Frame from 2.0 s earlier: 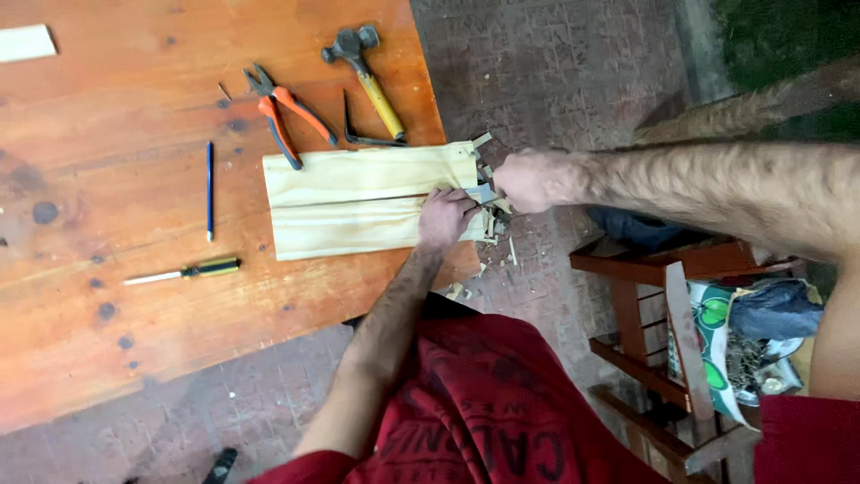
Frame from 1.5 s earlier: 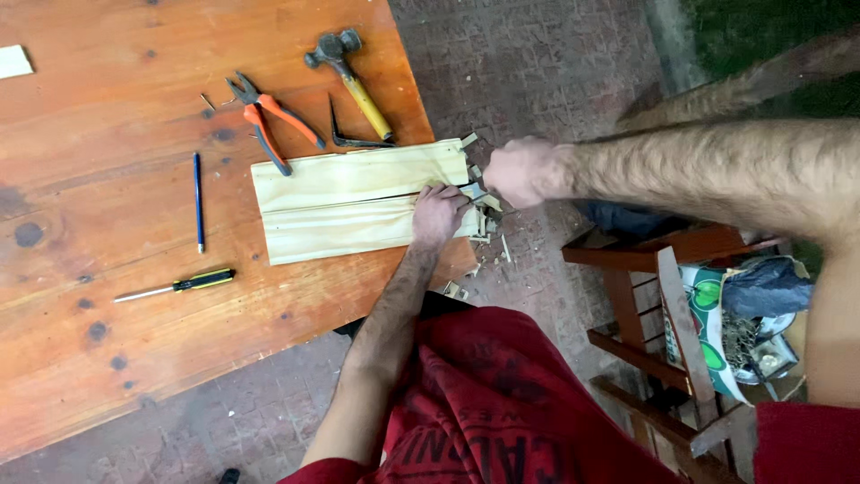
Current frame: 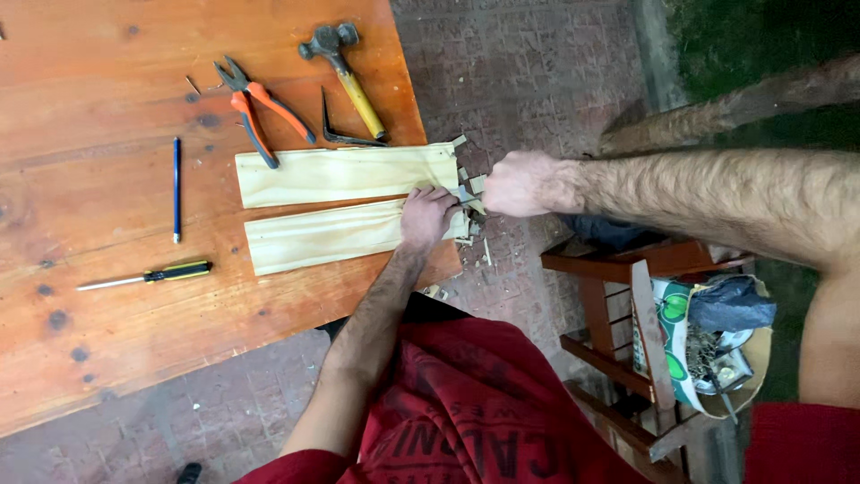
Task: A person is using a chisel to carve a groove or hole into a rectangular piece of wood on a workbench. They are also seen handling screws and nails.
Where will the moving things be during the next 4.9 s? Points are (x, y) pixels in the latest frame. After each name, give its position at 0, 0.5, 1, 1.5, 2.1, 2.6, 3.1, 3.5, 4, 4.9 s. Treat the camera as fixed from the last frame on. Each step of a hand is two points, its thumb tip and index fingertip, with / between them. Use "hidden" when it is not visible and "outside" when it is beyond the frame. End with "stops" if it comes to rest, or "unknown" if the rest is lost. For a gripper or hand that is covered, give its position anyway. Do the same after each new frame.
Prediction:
green and black screwdriver: (474, 199) (475, 194) (479, 199) (469, 200) (472, 193) (507, 196) (494, 199) (479, 193) (475, 196) (512, 200)
pine plank with dark knot: (353, 235) (353, 230) (358, 232) (357, 230) (358, 227) (359, 236) (370, 233) stops
left hand: (460, 208)/(457, 205) (456, 203)/(455, 203) (459, 204)/(456, 202) (461, 203)/(458, 201) (460, 199)/(457, 197) (432, 208)/(444, 176) (438, 210)/(456, 194) (439, 210)/(455, 197) (455, 210)/(461, 204) (457, 210)/(457, 202)
right hand: (501, 197)/(514, 203) (487, 190)/(494, 204) (498, 204)/(500, 212) (501, 203)/(502, 202) (487, 185)/(489, 191) (521, 218)/(523, 214) (475, 199)/(479, 210) (460, 196)/(474, 208) (460, 201)/(470, 212) (514, 225)/(508, 229)

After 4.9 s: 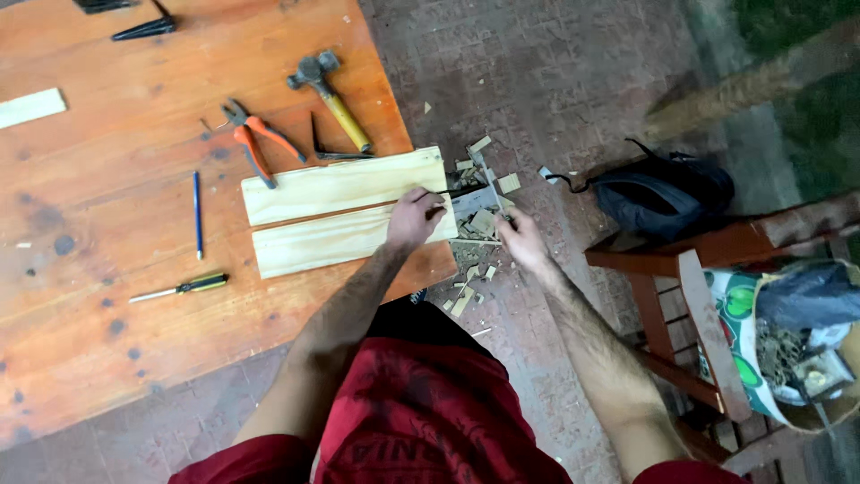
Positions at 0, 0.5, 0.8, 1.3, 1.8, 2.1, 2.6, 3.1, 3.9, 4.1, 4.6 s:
green and black screwdriver: (494, 195) (485, 164) (463, 177) (464, 189) (468, 190) (463, 183) (462, 188) (475, 186) (295, 234) (186, 258) (161, 262)
left hand: (445, 210)/(443, 202) (362, 263)/(330, 208) (356, 259)/(324, 206) (350, 263)/(324, 212) (351, 262)/(329, 216) (351, 265)/(335, 219) (330, 268)/(283, 212) (327, 269)/(278, 225) (225, 293)/(216, 279) (156, 310)/(155, 304) (114, 310)/(115, 306)
right hand: (499, 219)/(494, 224) (455, 183)/(472, 185) (432, 184)/(448, 183) (431, 188)/(449, 188) (447, 186)/(459, 192) (444, 191)/(455, 194) (444, 203)/(454, 204) (444, 195)/(459, 200) (279, 242)/(287, 235) (185, 272)/(185, 264) (159, 273)/(159, 264)

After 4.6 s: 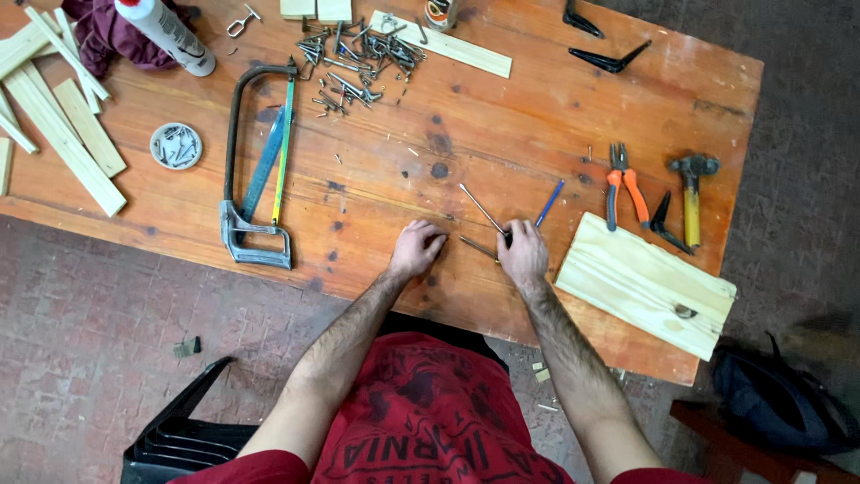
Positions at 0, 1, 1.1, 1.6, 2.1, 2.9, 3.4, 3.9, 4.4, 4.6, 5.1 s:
small metal nut: hidden hidden hidden hidden hidden hidden hidden (359, 136) (359, 154) (351, 170) (336, 151)
left hand: (446, 238)/(447, 235) (380, 220)/(381, 215) (373, 215)/(374, 211) (359, 186)/(363, 181) (329, 131)/(334, 118) (306, 101)/(308, 89) (326, 112)/(328, 102) (359, 141)/(359, 127) (364, 160)/(362, 153) (356, 176)/(353, 168) (316, 168)/(316, 172)
right hand: (498, 235)/(505, 229) (410, 229)/(409, 224) (411, 226)/(410, 222) (408, 224)/(408, 220) (410, 223)/(409, 218) (410, 223)/(409, 217) (410, 221)/(410, 216) (363, 142)/(365, 130) (361, 159)/(369, 157) (366, 164)/(370, 157) (329, 111)/(332, 107)

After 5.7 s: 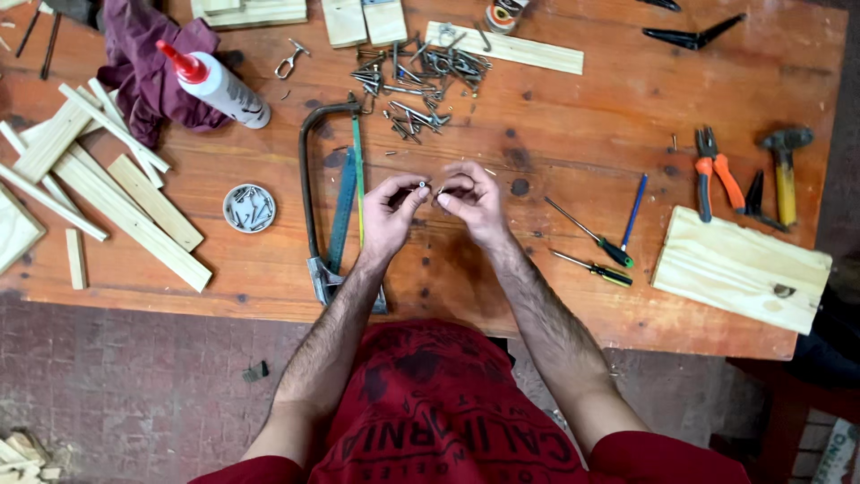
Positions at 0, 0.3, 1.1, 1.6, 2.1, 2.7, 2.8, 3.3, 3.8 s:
small metal nut: (423, 184) (454, 198) (549, 243) (566, 254) hidden hidden hidden hidden hidden
small screw: (441, 192) (463, 201) (563, 255) (577, 264) hidden hidden hidden hidden hidden
left hand: (427, 188)/(424, 179) (455, 205)/(453, 187) (543, 243)/(552, 235) (556, 247)/(566, 244) (530, 243)/(532, 234) (426, 203)/(428, 200) (422, 188)/(423, 184) (416, 143)/(412, 142) (413, 135)/(411, 134)
right hand: (437, 197)/(446, 172) (466, 207)/(472, 194) (558, 260)/(575, 254) (570, 265)/(579, 255) (535, 250)/(538, 235) (483, 267)/(482, 262) (484, 255)/(485, 246) (491, 200)/(493, 195) (492, 197)/(500, 201)

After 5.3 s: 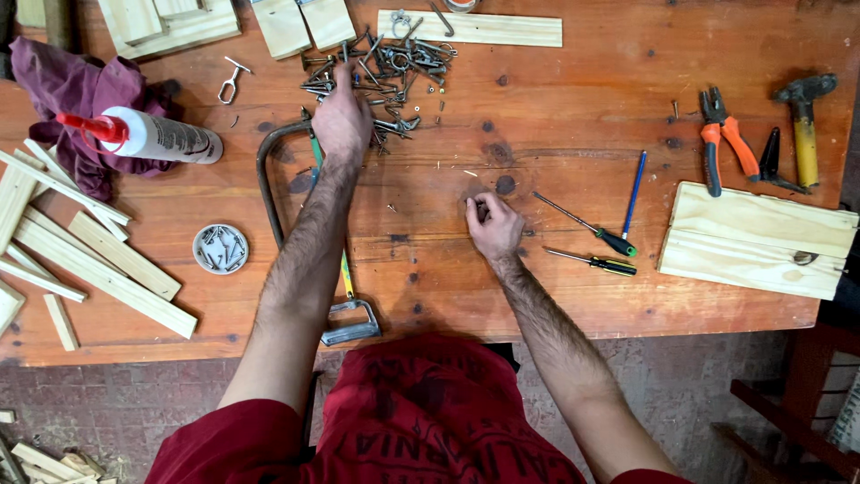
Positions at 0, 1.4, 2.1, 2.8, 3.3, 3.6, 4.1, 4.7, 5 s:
left hand: (357, 99)/(351, 66) (410, 125)/(414, 115) (415, 77)/(410, 72) (426, 95)/(416, 81) (425, 81)/(423, 65) (423, 90)/(415, 89) (417, 129)/(415, 118) (436, 205)/(440, 197) (437, 226)/(441, 218)
right hand: (470, 197)/(475, 204) (472, 199)/(477, 205) (477, 203)/(479, 199) (480, 198)/(480, 193) (478, 200)/(479, 193) (479, 201)/(479, 195) (477, 200)/(478, 194) (480, 197)/(478, 191) (483, 194)/(481, 183)

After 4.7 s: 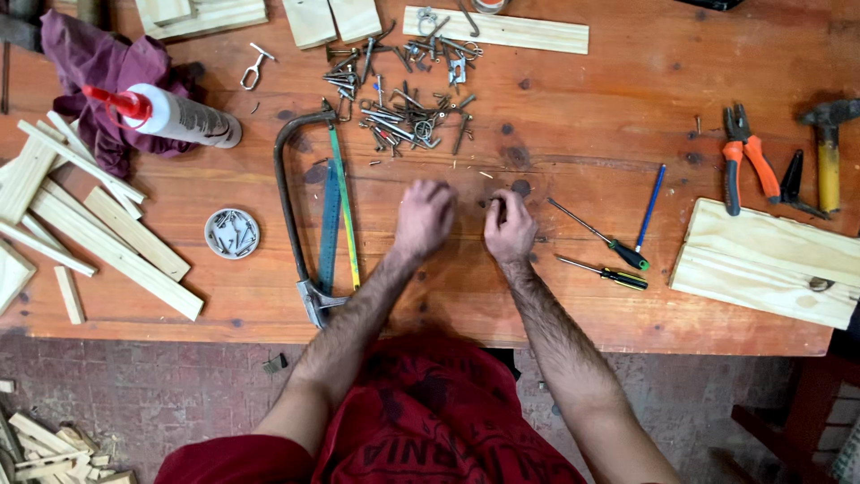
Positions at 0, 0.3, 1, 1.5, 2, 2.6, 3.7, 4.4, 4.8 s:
pile of screws and bolts: (400, 97) (400, 97) (406, 92) (411, 90) (425, 74) stops
silver bolt: hidden hidden hidden hidden hidden hidden outside outside (851, 319)
left hand: (450, 204)/(455, 197) (450, 225)/(454, 217) (377, 116)/(363, 85) (399, 134)/(400, 116) (333, 70)/(342, 56) (321, 66)/(331, 54) outside outside (846, 327)/(843, 317)
right hand: (495, 199)/(494, 193) (499, 196)/(498, 184) (500, 198)/(499, 191) (497, 195)/(497, 189) (496, 195)/(497, 188) (497, 194)/(498, 187) (730, 316)/(734, 308) (798, 360)/(811, 347) (761, 325)/(771, 312)

